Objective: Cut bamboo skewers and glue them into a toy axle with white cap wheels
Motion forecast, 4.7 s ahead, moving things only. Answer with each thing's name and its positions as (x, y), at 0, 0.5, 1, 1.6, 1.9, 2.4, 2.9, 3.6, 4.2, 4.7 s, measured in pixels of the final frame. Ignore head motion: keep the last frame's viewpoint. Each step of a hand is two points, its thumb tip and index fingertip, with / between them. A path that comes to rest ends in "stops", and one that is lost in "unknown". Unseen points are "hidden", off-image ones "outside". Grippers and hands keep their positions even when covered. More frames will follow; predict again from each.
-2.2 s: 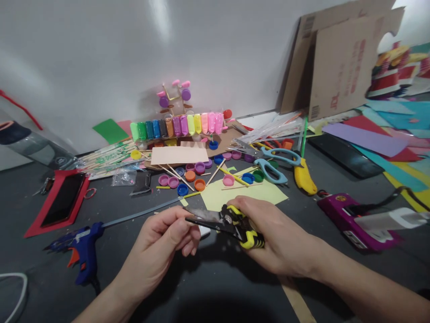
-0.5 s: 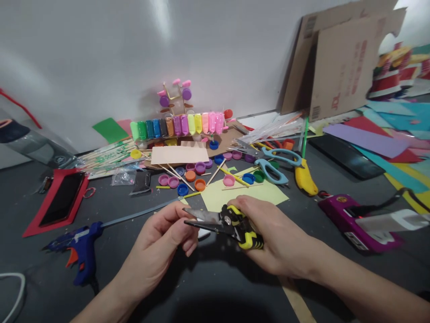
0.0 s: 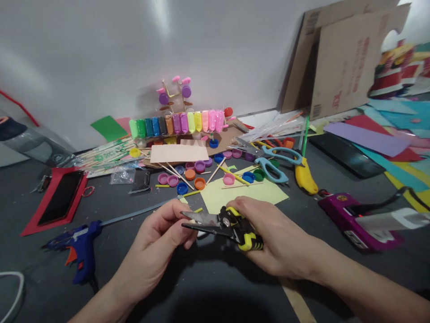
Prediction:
left hand: (189, 217)/(191, 227) (189, 218)/(190, 230) (193, 219)/(186, 225) (196, 224)/(188, 228) (198, 225)/(187, 231) (195, 223)/(190, 223) (196, 220)/(190, 223) (192, 217)/(189, 223) stops

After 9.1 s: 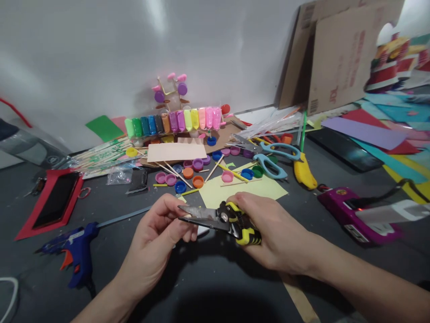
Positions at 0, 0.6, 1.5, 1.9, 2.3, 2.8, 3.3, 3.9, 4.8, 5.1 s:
short bamboo stick piece: (187, 216) (185, 217) (190, 223) (191, 225) (187, 224) (190, 220) stops
left hand: (189, 216)/(186, 218) (187, 211)/(186, 220) (187, 214)/(191, 229) (189, 216)/(191, 231) (189, 217)/(193, 234) (191, 215)/(196, 222) (191, 216)/(186, 223) (196, 220)/(186, 226) (192, 220)/(192, 223) (194, 220)/(189, 221)
right hand: (241, 232)/(230, 219) (240, 231)/(230, 218) (244, 235)/(232, 221) (246, 232)/(232, 220) (248, 235)/(233, 223) (243, 227)/(233, 214) (245, 230)/(233, 216) (249, 230)/(234, 217) (251, 230)/(235, 219) (244, 235)/(232, 220)

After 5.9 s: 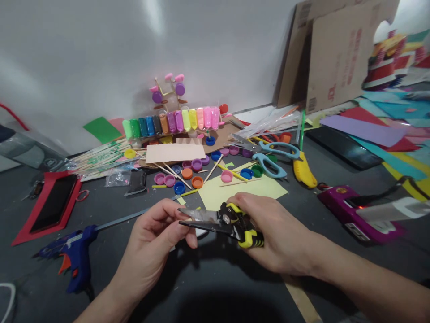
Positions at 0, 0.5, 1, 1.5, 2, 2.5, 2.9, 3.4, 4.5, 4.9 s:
yellow and black snips: (232, 224) (234, 224) (233, 230) (234, 226) (240, 208) (235, 221) stops
short bamboo stick piece: (187, 220) (189, 224) (190, 226) (191, 229) (174, 207) (186, 215) stops
left hand: (189, 218)/(187, 222) (187, 216)/(190, 228) (186, 216)/(193, 223) (190, 219)/(194, 230) (177, 205)/(177, 211) (184, 208)/(179, 210) (187, 213)/(180, 214) (185, 211)/(182, 212) (188, 214)/(180, 211) (185, 211)/(178, 213)
right hand: (241, 234)/(231, 219) (244, 232)/(233, 221) (244, 242)/(231, 227) (251, 232)/(236, 222) (240, 219)/(236, 210) (241, 228)/(233, 213) (249, 231)/(233, 214) (244, 229)/(234, 214) (250, 229)/(237, 218) (244, 231)/(236, 218)

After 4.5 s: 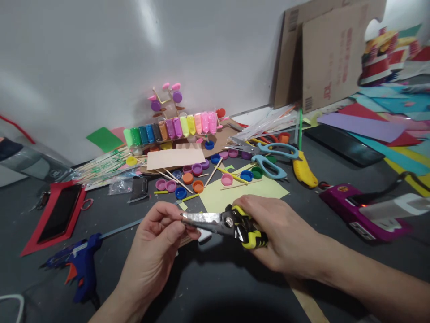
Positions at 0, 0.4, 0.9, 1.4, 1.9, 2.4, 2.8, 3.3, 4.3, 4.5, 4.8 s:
short bamboo stick piece: (186, 219) (187, 221) (187, 223) (189, 222) (189, 224) (189, 221) (189, 226) (190, 222) (190, 226) stops
left hand: (188, 220)/(180, 217) (184, 217)/(178, 219) (189, 219)/(180, 219) (188, 221)/(180, 218) (187, 222)/(181, 219) (184, 220)/(182, 221) (187, 219)/(185, 220) (183, 220)/(187, 224) stops
right hand: (251, 232)/(237, 222) (245, 234)/(236, 221) (250, 237)/(236, 225) (244, 237)/(234, 225) (249, 234)/(236, 223) (245, 236)/(234, 222) (250, 236)/(235, 223) (241, 239)/(231, 222) (242, 243)/(233, 227) (240, 243)/(232, 231) (241, 242)/(231, 227)

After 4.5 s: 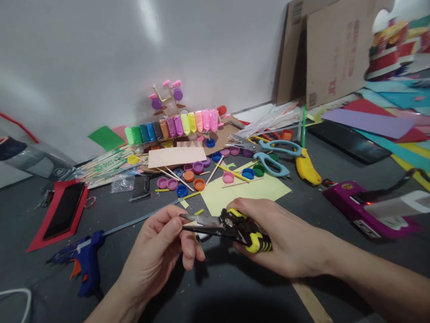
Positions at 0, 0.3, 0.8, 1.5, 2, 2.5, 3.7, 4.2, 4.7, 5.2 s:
yellow and black snips: (236, 229) (236, 228) (236, 227) (236, 224) (241, 201) (237, 203) stops
short bamboo stick piece: (191, 224) (191, 223) (190, 223) (188, 226) (188, 219) (199, 241) (139, 215) (135, 217) (141, 217) hidden
left hand: (184, 215)/(190, 222) (185, 213)/(191, 221) (185, 213)/(191, 221) (187, 213)/(191, 223) (183, 221)/(187, 218) (197, 243)/(196, 240) (142, 205)/(143, 202) (136, 207)/(144, 206) (140, 209)/(144, 208) (136, 208)/(140, 212)
right hand: (242, 241)/(234, 228) (243, 239)/(233, 224) (243, 240)/(232, 225) (249, 232)/(236, 222) (246, 212)/(246, 197) (219, 229)/(214, 214) (201, 192)/(209, 202) (207, 184)/(214, 194) (213, 179)/(219, 188) (219, 206)/(223, 211)

